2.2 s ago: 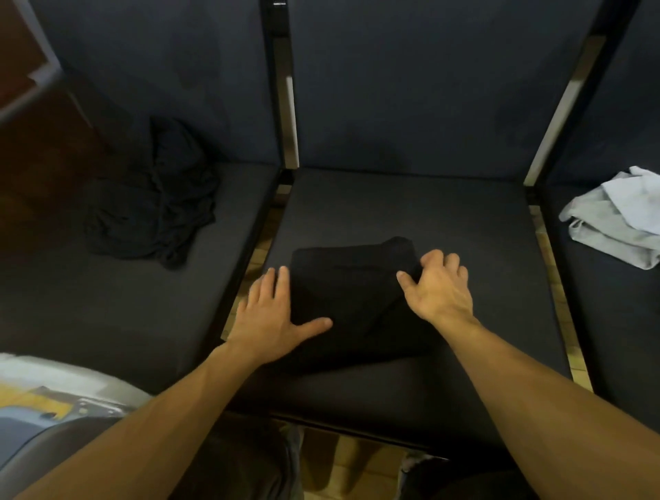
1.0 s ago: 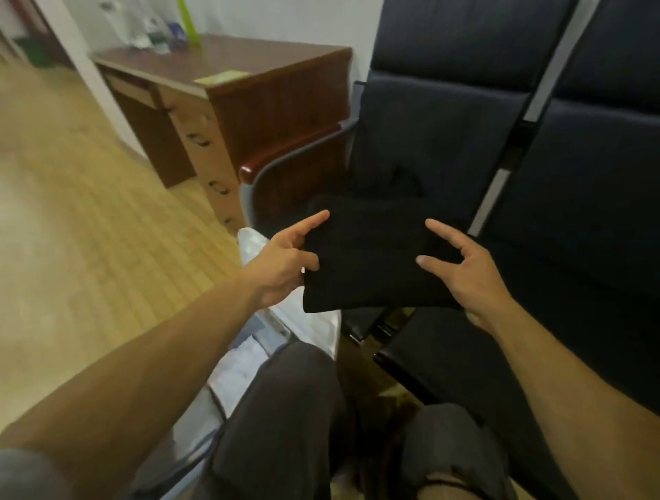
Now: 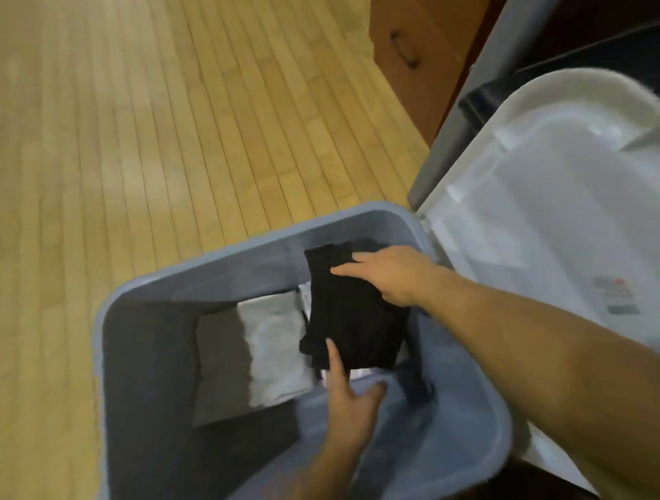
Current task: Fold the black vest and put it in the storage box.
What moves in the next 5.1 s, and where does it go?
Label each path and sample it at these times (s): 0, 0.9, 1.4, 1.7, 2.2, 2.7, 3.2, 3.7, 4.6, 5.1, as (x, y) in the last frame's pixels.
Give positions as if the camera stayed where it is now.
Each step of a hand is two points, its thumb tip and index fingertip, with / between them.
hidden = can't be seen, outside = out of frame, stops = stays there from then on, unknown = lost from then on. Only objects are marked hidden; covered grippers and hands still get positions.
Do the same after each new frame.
black vest: (353, 309) (344, 315) (350, 316) (374, 358) hidden hidden hidden hidden hidden hidden
left hand: (387, 377)/(332, 331) (349, 335)/(333, 292) (351, 346)/(325, 298) (395, 285)/(394, 289) outside outside unknown
right hand: (382, 276)/(330, 260) (355, 291)/(361, 266) (369, 338)/(385, 335) (397, 312)/(410, 296) outside outside unknown

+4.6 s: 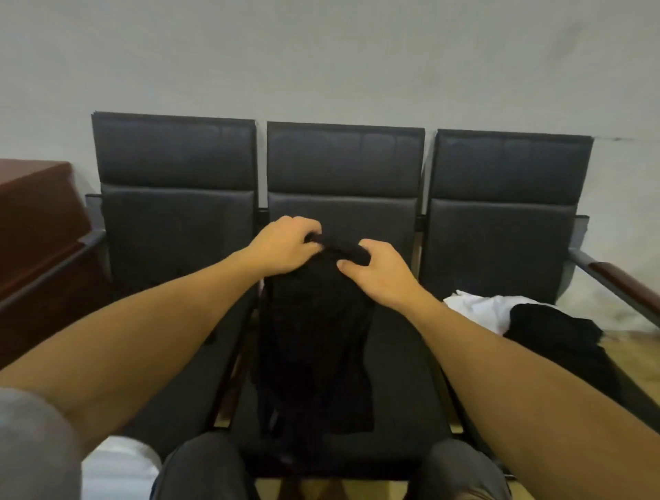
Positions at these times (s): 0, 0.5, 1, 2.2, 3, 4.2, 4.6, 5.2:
black vest: (315, 345) (345, 316) (344, 296) (340, 331) (339, 375) (354, 421) (354, 382) (346, 382)
left hand: (326, 244)/(317, 248) (234, 252)/(252, 251) (263, 220)/(271, 219) (342, 323)/(332, 332) (284, 283)/(287, 279) (311, 434)/(317, 438) (329, 369)/(323, 329) (286, 403)/(284, 390)
right hand: (336, 261)/(346, 265) (426, 244)/(424, 230) (427, 261)/(423, 247) (342, 223)/(344, 210) (400, 294)/(398, 301) (396, 458)/(400, 439) (385, 368)/(381, 357) (384, 407)/(389, 362)

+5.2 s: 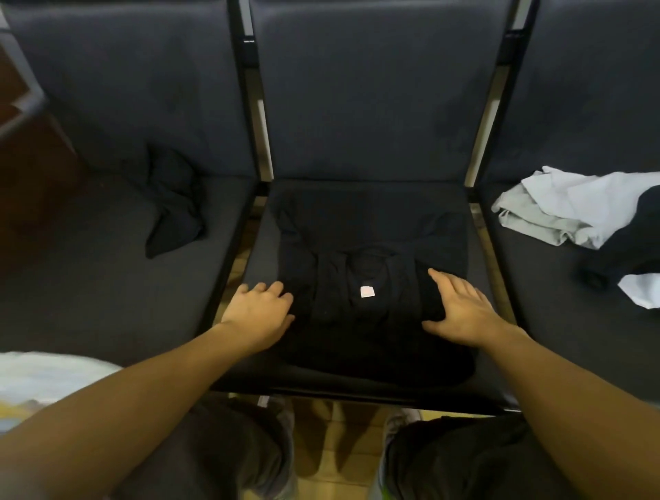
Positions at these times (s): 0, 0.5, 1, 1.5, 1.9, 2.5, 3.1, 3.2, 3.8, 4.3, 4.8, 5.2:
black vest: (369, 291) (364, 297) (363, 290) (353, 293) (363, 283) (373, 276) (382, 276) (379, 276) (373, 264) (365, 264) (414, 263) (374, 275)
left hand: (291, 314)/(289, 297) (231, 356)/(221, 359) (301, 315)/(290, 267) (312, 273)/(306, 251) (394, 218)/(380, 199) (434, 197)/(450, 184) (427, 173)/(444, 156) (426, 191)/(435, 163) (395, 197)/(395, 174) (279, 236)/(253, 221) (361, 219)/(351, 210) (300, 301)/(308, 291)
right hand: (420, 322)/(431, 265) (419, 322)/(428, 267) (414, 320)/(424, 278) (419, 271)/(419, 264) (424, 247)/(435, 221) (443, 231)/(454, 226) (460, 230)/(464, 226) (457, 231)/(467, 220) (402, 270)/(399, 240) (357, 314)/(354, 286) (444, 283)/(447, 287) (444, 297)/(433, 297)

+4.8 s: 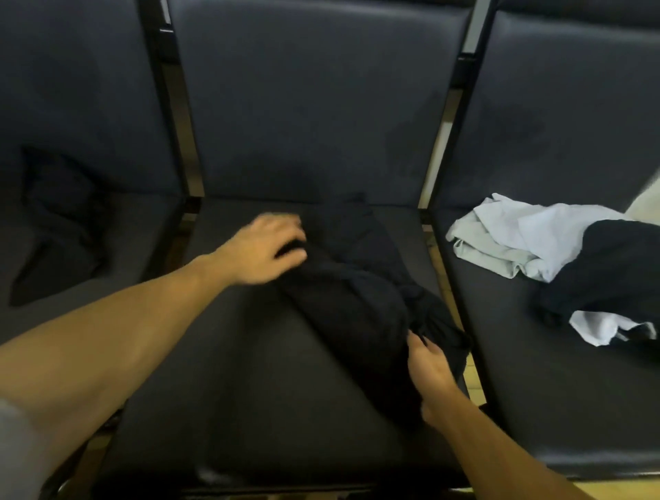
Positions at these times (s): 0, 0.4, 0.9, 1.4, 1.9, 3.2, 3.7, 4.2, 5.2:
black vest: (371, 304) (326, 320) (306, 342) (303, 342) (301, 334) (311, 323) (305, 321) (312, 326) (254, 317)
left hand: (310, 254)/(300, 240) (235, 356)/(246, 341) (237, 383)/(233, 356) (197, 304)/(206, 301) (184, 262)/(190, 273) (268, 308)/(261, 265) (266, 313)/(260, 258) (297, 391)/(308, 335) (224, 318)/(254, 313)
right hand: (404, 329)/(407, 329) (405, 345)/(393, 346) (377, 315)/(375, 312) (400, 279)/(401, 279) (401, 283)/(403, 290) (375, 276)/(375, 254) (334, 320)/(351, 274) (335, 326)/(361, 283) (330, 289)/(317, 269)

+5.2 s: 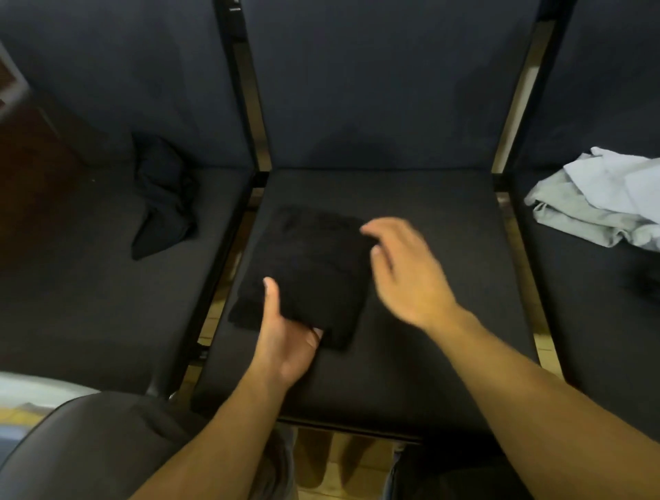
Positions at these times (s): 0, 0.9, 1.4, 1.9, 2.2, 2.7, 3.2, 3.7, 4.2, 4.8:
black vest: (307, 273) (299, 311) (295, 317) outside hidden outside outside outside hidden hidden
black vest: (163, 196) (163, 196) (163, 196) (163, 196) (163, 196) (163, 196) (163, 196) (163, 196) (163, 196) (145, 182)
left hand: (282, 274)/(309, 273) (260, 324)/(256, 298) (270, 312)/(260, 326) outside outside outside outside outside outside (169, 220)/(167, 224)
right hand: (380, 248)/(368, 229) (329, 290)/(358, 256) (316, 284)/(326, 284) (13, 294)/outside outside outside outside outside outside (195, 246)/(197, 234)

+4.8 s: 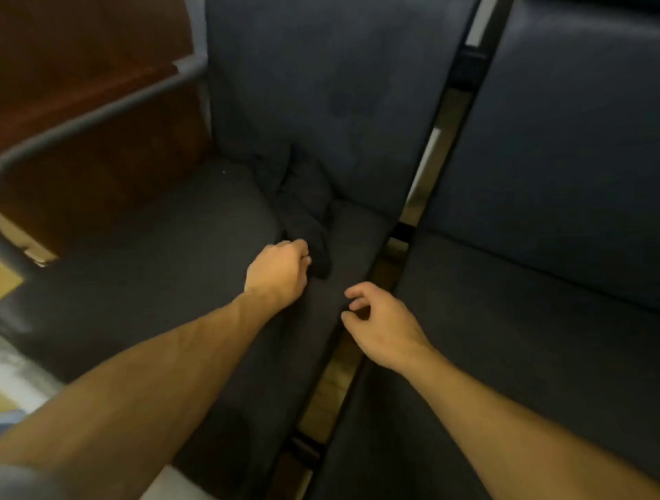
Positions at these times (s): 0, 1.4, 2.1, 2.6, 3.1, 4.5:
black vest: (301, 206) hidden hidden hidden outside (623, 472)

